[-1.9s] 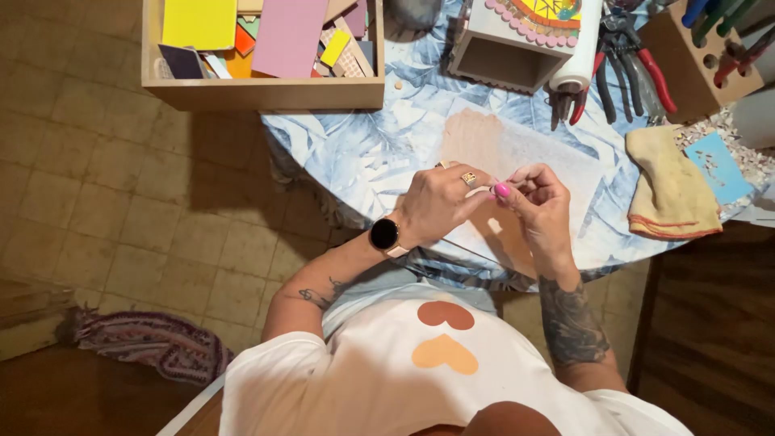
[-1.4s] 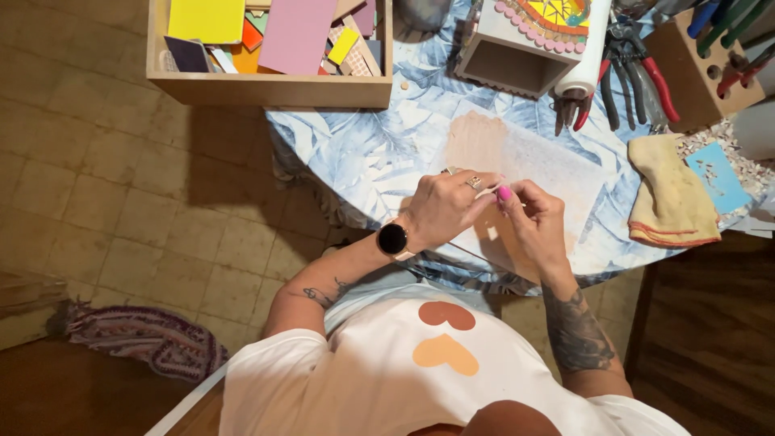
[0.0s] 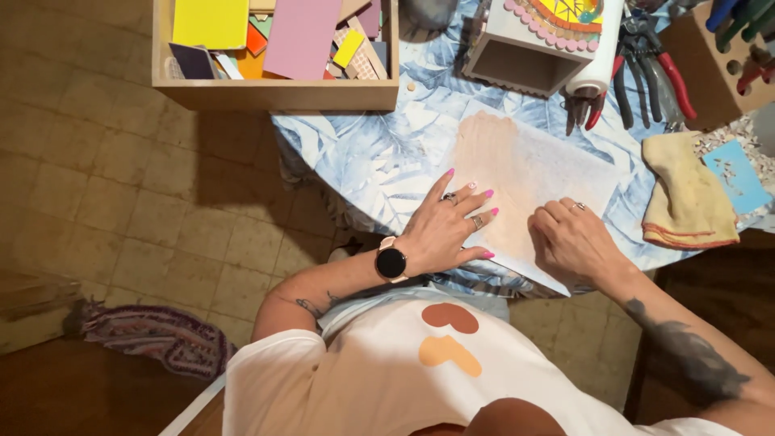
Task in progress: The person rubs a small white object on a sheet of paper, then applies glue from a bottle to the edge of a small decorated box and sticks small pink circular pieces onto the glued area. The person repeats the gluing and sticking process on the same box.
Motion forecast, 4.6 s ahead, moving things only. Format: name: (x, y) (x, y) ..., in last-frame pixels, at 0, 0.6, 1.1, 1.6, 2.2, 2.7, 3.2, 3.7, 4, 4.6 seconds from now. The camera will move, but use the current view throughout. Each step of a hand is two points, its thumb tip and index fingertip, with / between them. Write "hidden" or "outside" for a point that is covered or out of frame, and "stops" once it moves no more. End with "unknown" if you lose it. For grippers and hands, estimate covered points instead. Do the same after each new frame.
small pink circular piece: hidden hidden (513, 189) (519, 196) hidden hidden hidden (518, 216) (520, 219) hidden
left hand: (492, 256)/(492, 215) (494, 269)/(492, 218) (512, 203)/(514, 185) (517, 205)/(519, 197) (496, 257)/(498, 223) (497, 265)/(499, 224) (498, 271)/(500, 223) (523, 230)/(521, 208) (522, 228)/(515, 217) (501, 264)/(501, 227)
right hand: (534, 229)/(540, 227) (533, 236)/(527, 223) (515, 189)/(514, 208) (522, 197)/(518, 214) (495, 175)/(507, 180) (536, 228)/(544, 224) (516, 201)/(514, 195) (524, 216)/(517, 230) (522, 220)/(517, 237) (505, 198)/(514, 200)

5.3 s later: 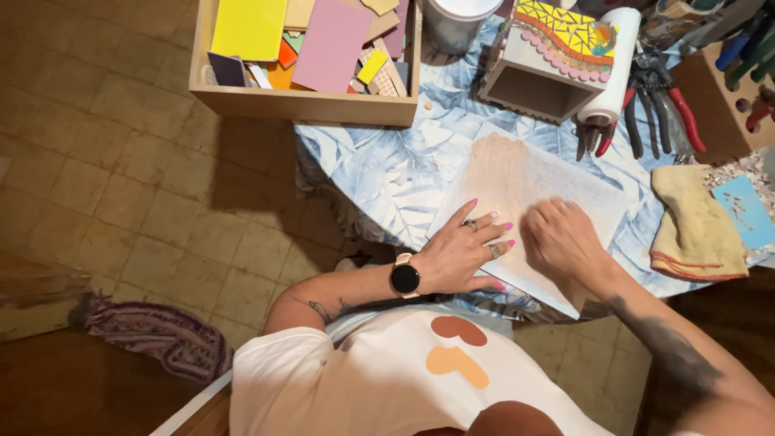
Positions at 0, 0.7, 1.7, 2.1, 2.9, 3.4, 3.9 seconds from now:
left hand: (503, 288)/(507, 247) (518, 274)/(519, 229) (544, 171)/(551, 151) (495, 262)/(504, 207) (502, 265)/(511, 179) (496, 263)/(505, 183) (501, 265)/(513, 182)
right hand: (524, 226)/(532, 226) (546, 228)/(549, 217) (549, 162)/(534, 177) (555, 258)/(560, 257) (540, 250)/(547, 248) (504, 190)/(515, 197) (504, 208)/(517, 207)

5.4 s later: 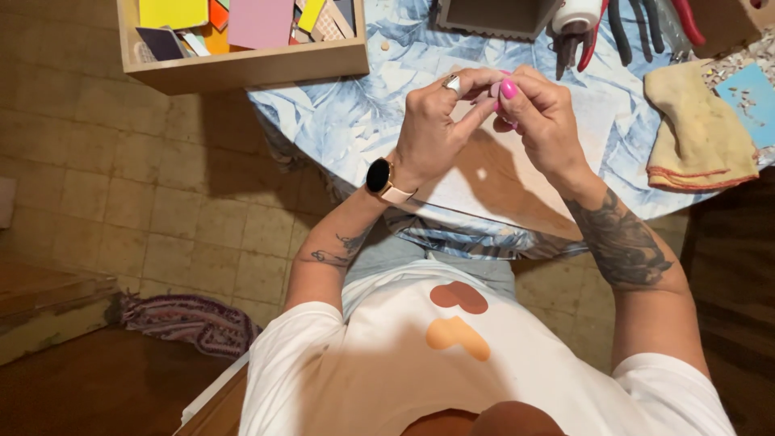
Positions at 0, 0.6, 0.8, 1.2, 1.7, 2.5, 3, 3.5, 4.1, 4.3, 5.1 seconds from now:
small pink circular piece: (498, 88) hidden hidden hidden hidden (530, 120) (499, 102) hidden hidden hidden hidden
left hand: (500, 97)/(503, 77) (465, 179)/(464, 127) (470, 181)/(460, 128) (469, 182)/(459, 128) (468, 181)/(460, 127) (508, 159)/(498, 92) (496, 112)/(503, 90) (494, 154)/(482, 139) (466, 183)/(466, 144) stops
right hand: (505, 85)/(488, 107) (547, 173)/(558, 172) (522, 174)/(532, 177) (479, 90)/(490, 96) (498, 152)/(510, 154) (535, 117)/(538, 140) (507, 99)/(495, 116) (519, 141)/(534, 150) (471, 77)/(479, 84) (497, 156)/(506, 162) (557, 184)/(539, 181)

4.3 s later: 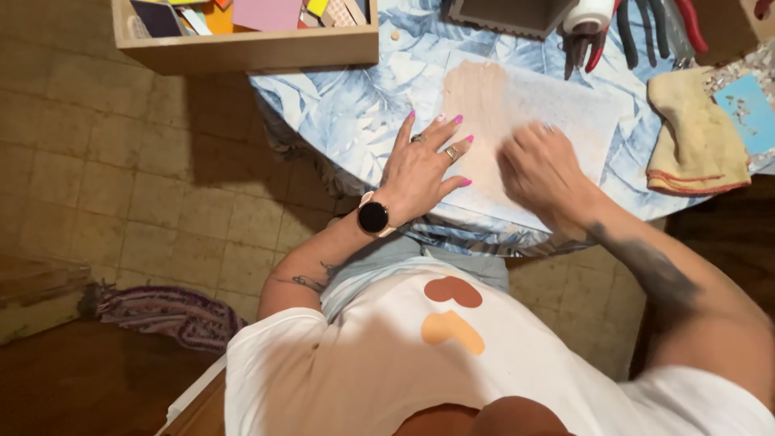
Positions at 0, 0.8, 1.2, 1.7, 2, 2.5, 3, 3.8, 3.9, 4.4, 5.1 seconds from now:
small pink circular piece: hidden hidden (501, 132) (512, 99) (511, 104) hidden hidden (502, 125) (504, 124) hidden hidden
left hand: (471, 181)/(471, 142) (471, 182)/(471, 143) (503, 153)/(505, 123) (514, 107)/(512, 89) (511, 113)/(512, 94) (466, 179)/(472, 143) (466, 181)/(471, 147) (504, 132)/(499, 121) (504, 131)/(502, 119) (480, 182)/(483, 147) (474, 187)/(479, 158)
right hand: (504, 154)/(512, 161) (559, 184)/(541, 180) (504, 127)/(498, 143) (521, 101)/(497, 113) (519, 102)/(501, 122) (544, 183)/(552, 187) (486, 122)/(499, 134) (507, 127)/(488, 131) (510, 124)/(496, 139) (547, 181)/(557, 176) (505, 146)/(519, 149)

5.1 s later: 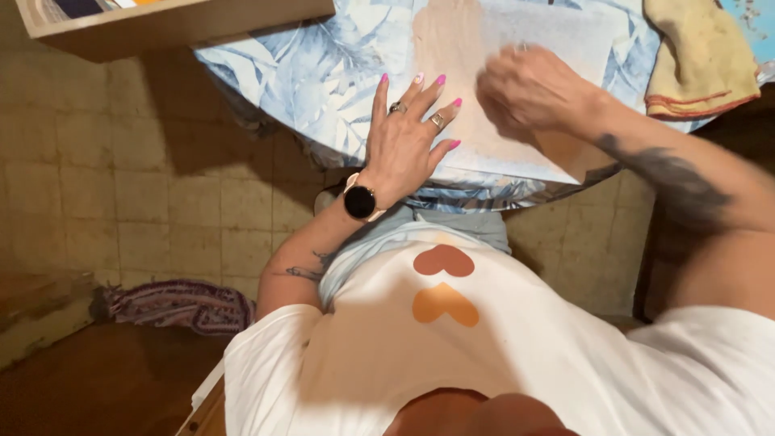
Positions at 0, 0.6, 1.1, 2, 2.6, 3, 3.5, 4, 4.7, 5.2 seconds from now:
small pink circular piece: hidden (484, 84) (487, 87) (497, 94) (502, 98) (501, 102) hidden hidden (509, 102) (504, 103)
left hand: (455, 140)/(457, 105) (482, 101)/(479, 65) (487, 93)/(490, 77) (459, 145)/(464, 108) (503, 121)/(498, 83) (495, 108)/(499, 91) (466, 158)/(469, 116) (467, 156)/(471, 113) (507, 128)/(501, 84) (496, 116)/(500, 100)
right hand: (485, 88)/(500, 90) (491, 86)/(472, 94) (501, 76)/(495, 109) (465, 50)/(485, 54) (507, 96)/(489, 113) (507, 99)/(503, 125) (538, 130)/(553, 136) (467, 37)/(480, 43) (515, 104)/(496, 110) (513, 103)/(499, 125)

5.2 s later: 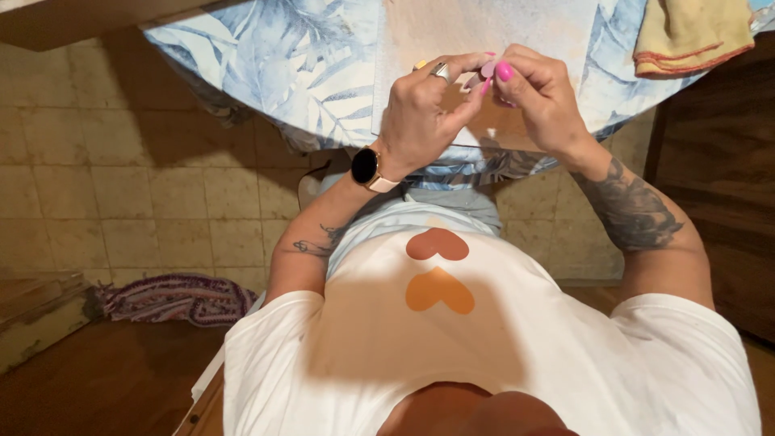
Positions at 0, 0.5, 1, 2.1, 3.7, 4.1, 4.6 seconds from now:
small pink circular piece: (489, 69) hidden hidden outside hidden hidden (468, 50)
left hand: (481, 84)/(484, 66) (454, 122)/(451, 80) (452, 124)/(453, 82) (483, 12)/outside (460, 81)/(456, 31) (476, 61)/(467, 2) (464, 60)/(477, 27)
right hand: (499, 69)/(485, 94) (534, 88)/(551, 93) (456, 2)/(475, 10) outside/(476, 12) outside (512, 31)/(515, 25) (474, 46)/(467, 67)

